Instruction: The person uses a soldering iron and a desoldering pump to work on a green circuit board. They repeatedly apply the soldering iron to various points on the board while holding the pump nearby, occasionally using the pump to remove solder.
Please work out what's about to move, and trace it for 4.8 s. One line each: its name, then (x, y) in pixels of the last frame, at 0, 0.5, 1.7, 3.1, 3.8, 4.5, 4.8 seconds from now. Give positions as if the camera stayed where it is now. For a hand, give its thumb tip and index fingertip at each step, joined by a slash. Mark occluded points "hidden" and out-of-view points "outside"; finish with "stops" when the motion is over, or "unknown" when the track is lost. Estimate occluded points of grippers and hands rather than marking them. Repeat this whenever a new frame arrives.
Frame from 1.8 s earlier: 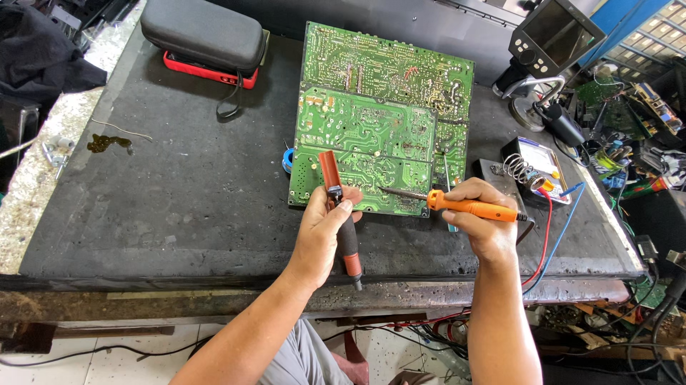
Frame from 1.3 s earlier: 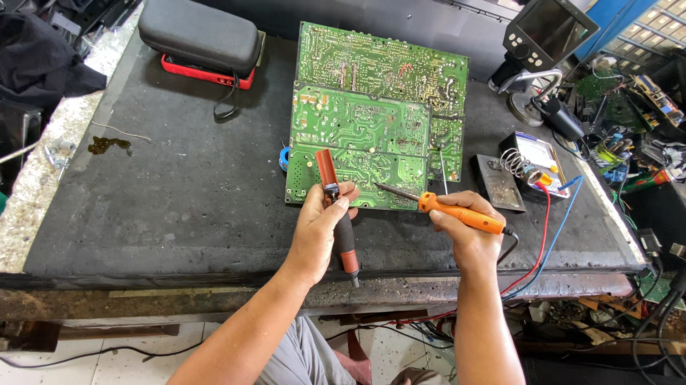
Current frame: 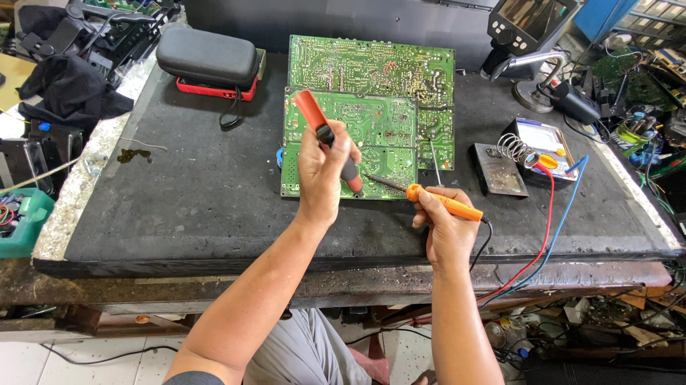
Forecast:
orange soldering iron: (426, 198) (425, 198) (426, 195) (423, 197) (433, 200) (440, 199) (453, 197)
red and black desoldering pump: (332, 144) (333, 139) (345, 142) (338, 142) (363, 162) (331, 203) (338, 186)
left hand: (343, 139)/(344, 134) (347, 138)/(346, 131) (360, 144)/(361, 139) (353, 144)/(353, 133) (379, 167)/(381, 155) (326, 178)/(346, 194) (348, 177)/(347, 161)
right hand: (422, 192)/(430, 190) (419, 194)/(428, 190) (419, 194)/(427, 186) (416, 195)/(426, 188) (432, 193)/(440, 191) (437, 196)/(448, 192) (455, 196)/(462, 190)

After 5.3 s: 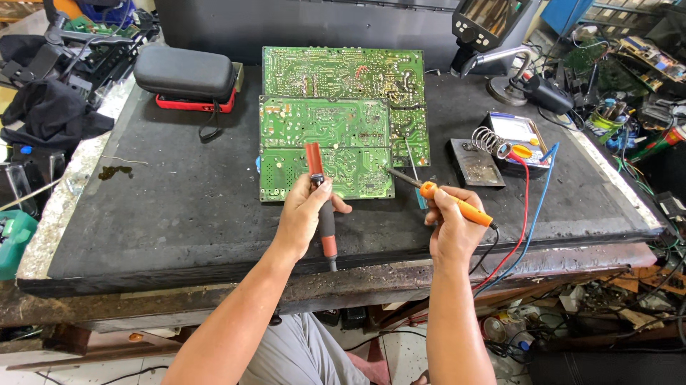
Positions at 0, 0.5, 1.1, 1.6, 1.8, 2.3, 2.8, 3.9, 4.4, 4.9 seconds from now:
orange soldering iron: (437, 195) (431, 197) (411, 163) (411, 163) (412, 163) (411, 164) (411, 165) (399, 170) (403, 164) (407, 169)
red and black desoldering pump: (323, 206) (320, 207) (321, 84) (329, 69) stops
left hand: (329, 184)/(332, 183) (325, 184)/(328, 185) (321, 62)/(326, 67) (332, 54)/(338, 52) (336, 62)/(342, 59) (339, 68)/(343, 64) stops
right hand: (438, 189)/(444, 187) (430, 193)/(438, 190) (413, 161)/(417, 156) (414, 163)/(415, 159) (415, 162)/(416, 157) (413, 167)/(416, 160) (414, 165)/(416, 162) (395, 184)/(403, 171) (397, 177)/(408, 163) (405, 177)/(413, 167)

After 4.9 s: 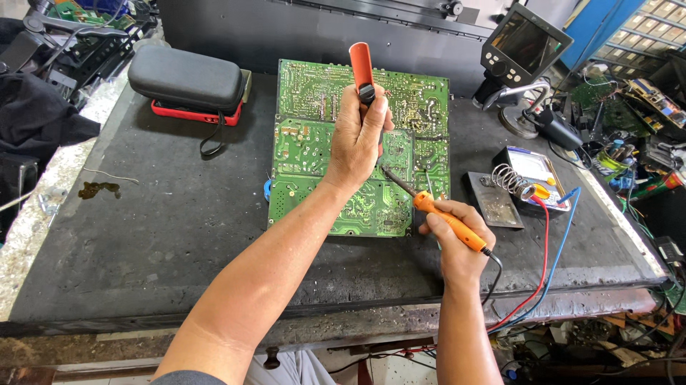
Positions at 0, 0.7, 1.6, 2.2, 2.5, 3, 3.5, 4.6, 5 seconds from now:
left hand: (380, 104)/(385, 98) (383, 104)/(383, 92) (386, 109)/(385, 104) (381, 103)/(372, 103) (378, 102)/(373, 102) (379, 103)/(374, 103) (378, 103)/(375, 102) (372, 101)/(368, 103) (374, 102)/(368, 104)
right hand: (430, 216)/(439, 205) (428, 214)/(438, 204) (437, 202)/(444, 199) (446, 201)/(448, 197) (443, 201)/(445, 196) (444, 206)/(445, 200) (440, 212)/(439, 201) stops

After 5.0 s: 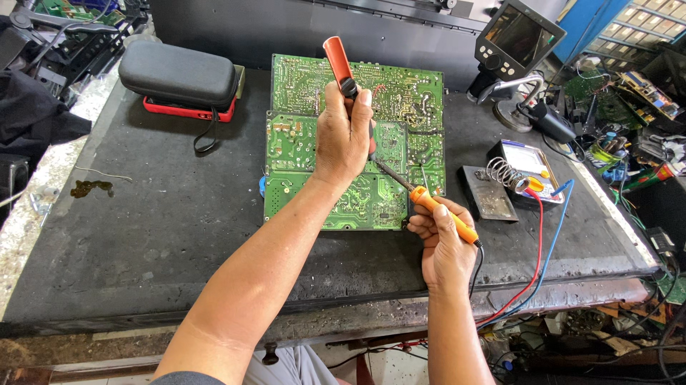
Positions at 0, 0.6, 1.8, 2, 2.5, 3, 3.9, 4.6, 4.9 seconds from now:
red and black desoldering pump: (353, 98) (355, 98) (351, 99) (351, 100) (357, 106) (413, 133) (343, 126) (366, 110) (368, 111)
left hand: (367, 96)/(362, 98) (370, 96)/(363, 98) (365, 98)/(364, 88) (364, 100)/(364, 89) (369, 111)/(372, 96) (425, 147)/(410, 146) (341, 106)/(358, 127) (383, 108)/(380, 93) (385, 110)/(385, 98)
right hand: (438, 206)/(436, 200) (434, 206)/(432, 199) (434, 206)/(432, 200) (434, 206)/(432, 200) (434, 207)/(433, 199) (460, 211)/(452, 204) (444, 208)/(440, 199) stops

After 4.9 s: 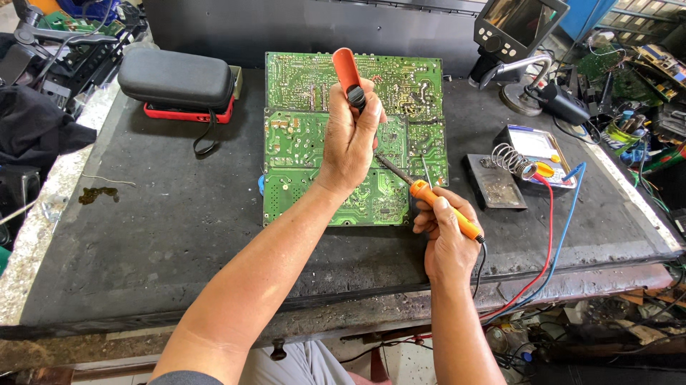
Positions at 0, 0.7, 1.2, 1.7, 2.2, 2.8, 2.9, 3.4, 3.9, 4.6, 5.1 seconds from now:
orange soldering iron: (427, 195) (424, 193) (425, 192) (428, 190) (430, 187) (430, 187) (443, 191) (457, 160) (452, 150) (447, 155) (443, 158)
red and black desoldering pump: (358, 104) (360, 106) (361, 106) (360, 106) (358, 104) (366, 107) (377, 111) (340, 135) (359, 108) (369, 102) (369, 103)
left hand: (375, 102)/(375, 89) (375, 105)/(376, 99) (376, 106)/(377, 100) (376, 104)/(376, 100) (374, 105)/(375, 97) (380, 108)/(384, 101) (392, 119)/(395, 111) (304, 83)/(357, 138) (372, 99)/(377, 98) (386, 100)/(382, 90) (386, 99)/(382, 89)
right hand: (440, 199)/(436, 191) (432, 197)/(434, 188) (432, 196)/(434, 186) (434, 192)/(436, 183) (438, 187)/(437, 180) (438, 188)/(438, 181) (459, 191)/(455, 185) (462, 145)/(466, 151) (456, 133)/(459, 141) (447, 140)/(450, 144) (443, 147)/(447, 148)

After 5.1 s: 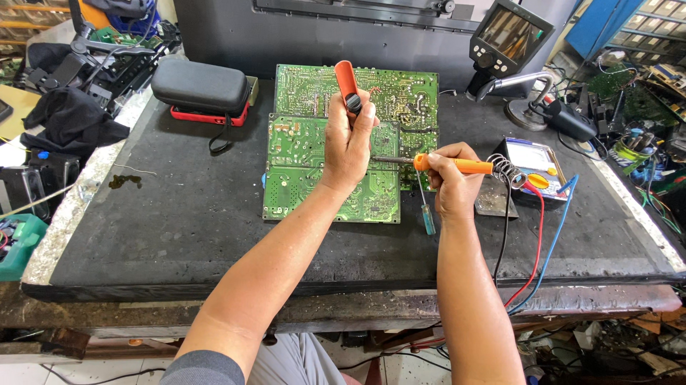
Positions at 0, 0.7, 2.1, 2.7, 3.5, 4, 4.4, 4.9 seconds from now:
red and black desoldering pump: (355, 109) (351, 109) (350, 113) (348, 113) (349, 114) (345, 115) (341, 115) (350, 115)
left hand: (369, 105)/(368, 97) (365, 107)/(366, 100) (364, 112)/(365, 104) (363, 112)/(364, 104) (362, 115)/(365, 108) (360, 114)/(361, 109) (355, 113)/(357, 108) (363, 116)/(367, 112)

